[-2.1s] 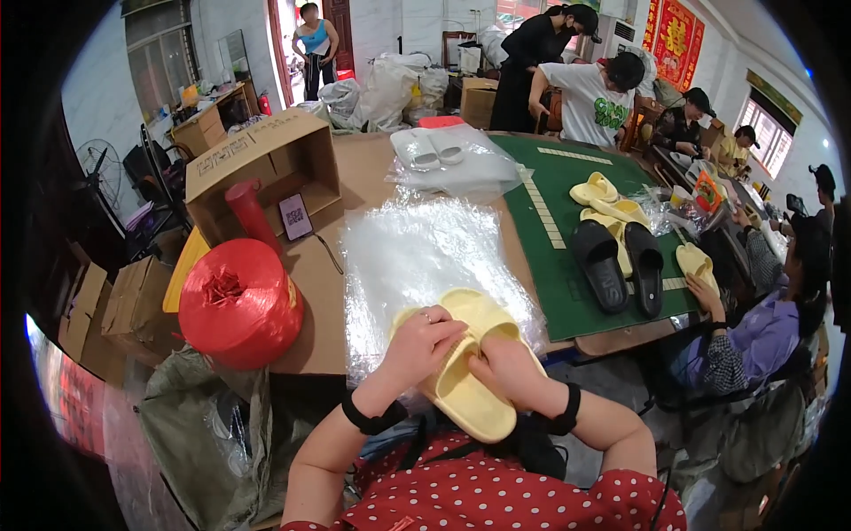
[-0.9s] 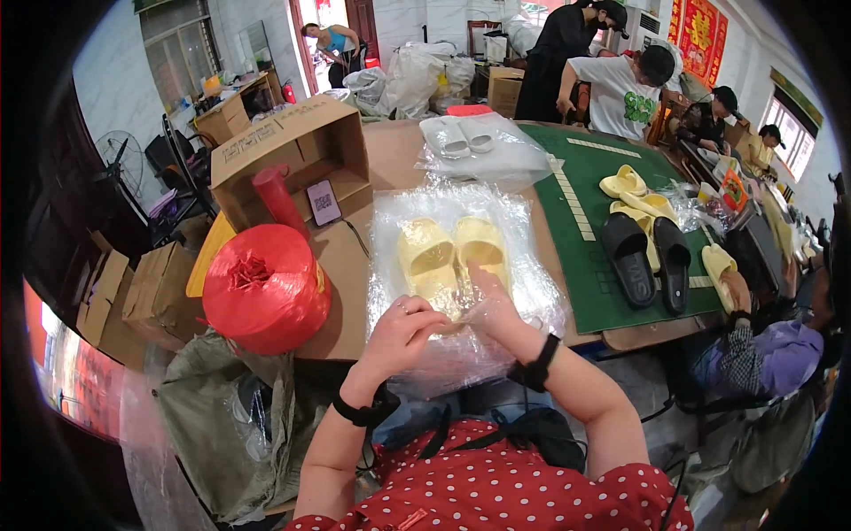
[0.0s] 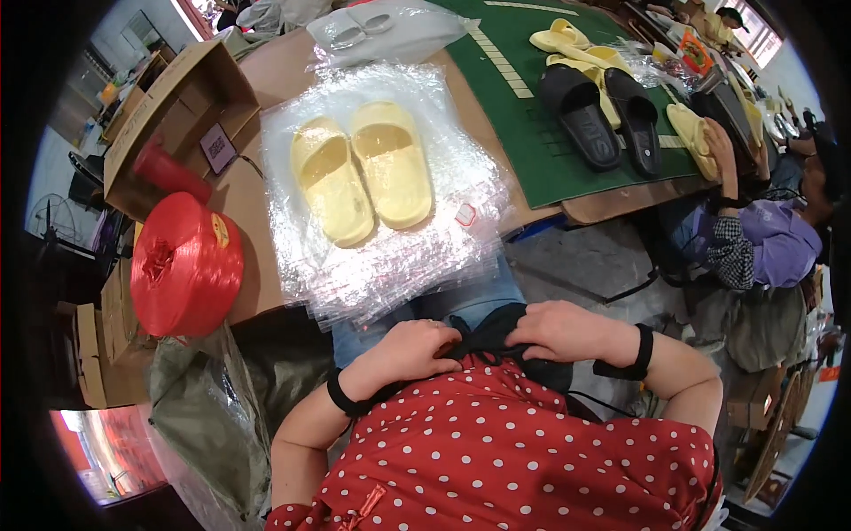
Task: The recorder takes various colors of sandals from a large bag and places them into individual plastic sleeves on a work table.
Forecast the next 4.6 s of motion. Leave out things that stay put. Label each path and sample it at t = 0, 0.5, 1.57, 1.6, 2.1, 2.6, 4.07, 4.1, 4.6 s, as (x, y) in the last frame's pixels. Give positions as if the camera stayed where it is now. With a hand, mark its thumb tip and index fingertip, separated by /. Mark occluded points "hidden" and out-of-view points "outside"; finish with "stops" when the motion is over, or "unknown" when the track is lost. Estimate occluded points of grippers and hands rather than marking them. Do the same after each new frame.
left hand: (457, 368)/(452, 346) (451, 362)/(452, 340) (534, 378)/(556, 350) (531, 376)/(552, 350) (501, 328)/(512, 320) (515, 322)/(523, 317) (499, 323)/(507, 319) stops
right hand: (530, 356)/(518, 342) (544, 368)/(543, 356) (617, 363)/(633, 367) (617, 361)/(631, 364) (605, 410)/(604, 403) (578, 456)/(573, 448) (538, 436)/(542, 428) (537, 428)/(540, 420) (571, 400)/(565, 391)

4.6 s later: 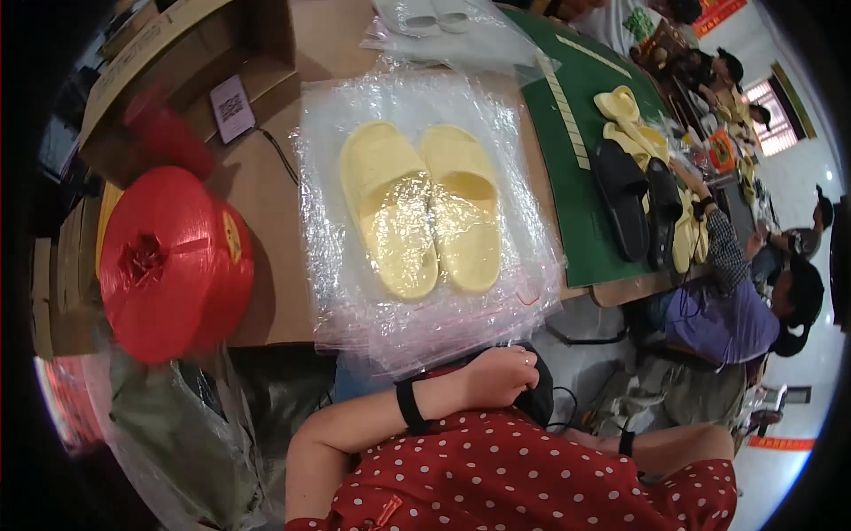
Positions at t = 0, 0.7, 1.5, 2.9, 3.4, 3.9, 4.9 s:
pair of yellow sandals: (423, 208) (423, 208) (423, 208) (423, 208) (429, 205) (454, 181) (146, 333)
clear plastic sleeve: (425, 223) (437, 224) (433, 224) (436, 223) (432, 214) (446, 199) (153, 312)
left hand: (521, 389)/(528, 388) (486, 374)/(492, 345) (321, 341)/(341, 309) (401, 291)/(400, 257) (398, 267)/(346, 238) (411, 276)/(376, 238) (266, 354)/(241, 335)
right hand: (550, 445)/(544, 436) (574, 316)/(574, 297) (523, 313)/(513, 300) (460, 291)/(455, 276) (477, 246)/(497, 224) (498, 249)/(511, 218) (516, 280)/(512, 252)

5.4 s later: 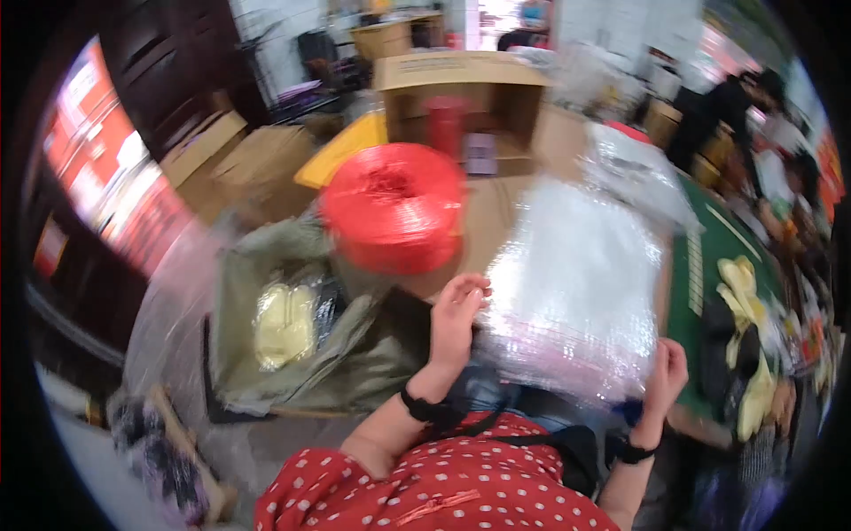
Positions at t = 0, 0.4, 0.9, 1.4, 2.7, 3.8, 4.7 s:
pair of black sandals: (729, 361) (724, 348) (727, 330) (675, 253) (559, 270) (555, 267) (579, 318)
left hand: (466, 293)/(469, 278) (536, 337)/(541, 305) (533, 343)/(538, 310) (535, 343)/(539, 310) (527, 351)/(533, 317) (532, 347)/(536, 318) (528, 340)/(532, 315)
right hand: (659, 345)/(657, 343) (720, 359)/(732, 361) (716, 334)/(717, 342) (686, 282)/(679, 273) (507, 283)/(530, 258) (533, 260)/(568, 257) (575, 311)/(591, 309)

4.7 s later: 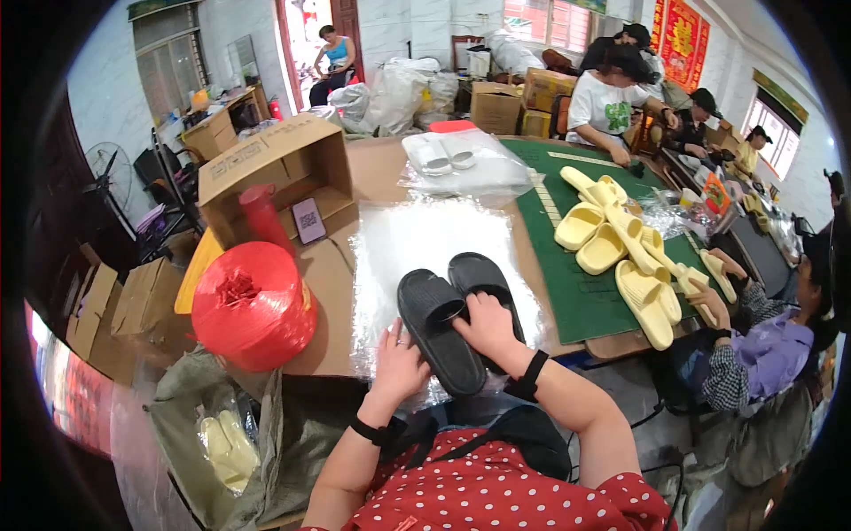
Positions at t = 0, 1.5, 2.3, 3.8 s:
pair of black sandals: (459, 321) (492, 389) (452, 306) (447, 295)
clear plastic sleeve: (444, 289) (439, 295) (439, 297) (445, 308)
left hand: (430, 359)/(424, 337) (429, 325)/(429, 323) (455, 352)/(464, 345) (396, 380)/(397, 367)
right hand: (459, 315)/(473, 305) (515, 390)/(525, 377) (456, 302)/(468, 294) (534, 341)/(531, 342)

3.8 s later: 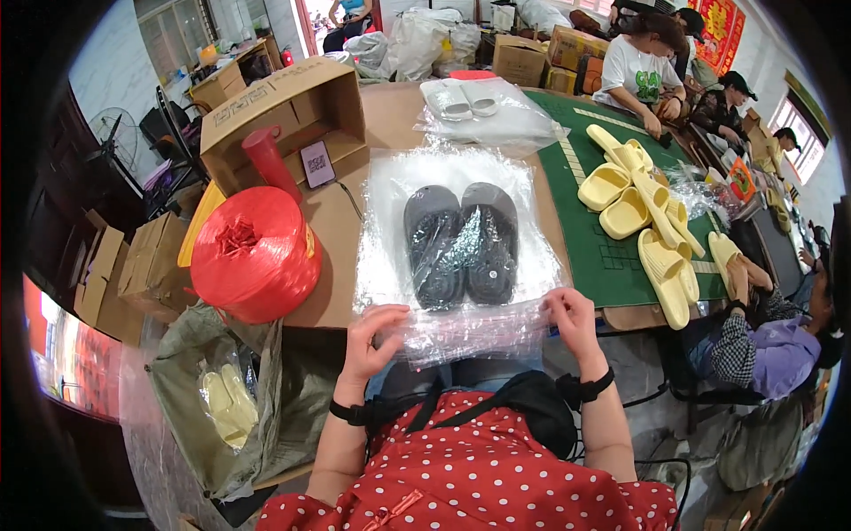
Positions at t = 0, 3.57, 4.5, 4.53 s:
left hand: (402, 334)/(404, 320) (468, 321)/(466, 290) (439, 289)/(403, 265) (441, 288)/(405, 262)
right hand: (550, 302)/(547, 303) outside (500, 285)/(512, 272) (500, 285)/(512, 273)

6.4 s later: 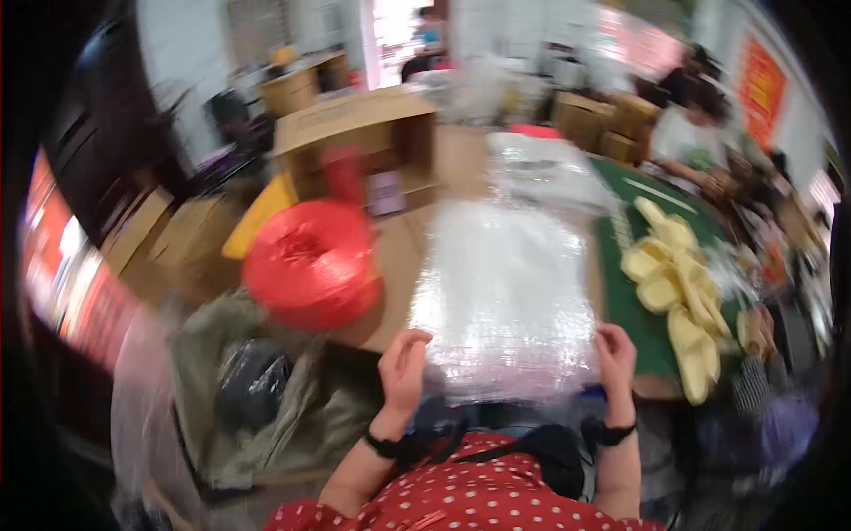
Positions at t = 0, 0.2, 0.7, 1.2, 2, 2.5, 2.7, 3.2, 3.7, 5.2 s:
pair of yellow sandals: (694, 352) (694, 352) (698, 334) (652, 272) (541, 303) (522, 297) (526, 298) (518, 317) (618, 333) (636, 374)
left hand: (416, 336)/(417, 322) (481, 353)/(482, 334) (483, 359)/(485, 337) (485, 358)/(487, 335) (489, 358)/(487, 334) (490, 360)/(488, 336) (489, 359)/(487, 335) (488, 360)/(488, 340) (493, 369)/(498, 341) (496, 374)/(504, 355)
right hand: (606, 340)/(607, 336) (656, 327)/(668, 323) (679, 333)/(683, 340) (636, 276)/(639, 276) (566, 307)/(570, 304) (522, 292)/(532, 287) (523, 289)/(533, 289) (517, 309)/(528, 305) (627, 330)/(632, 334) (637, 370)/(643, 354)

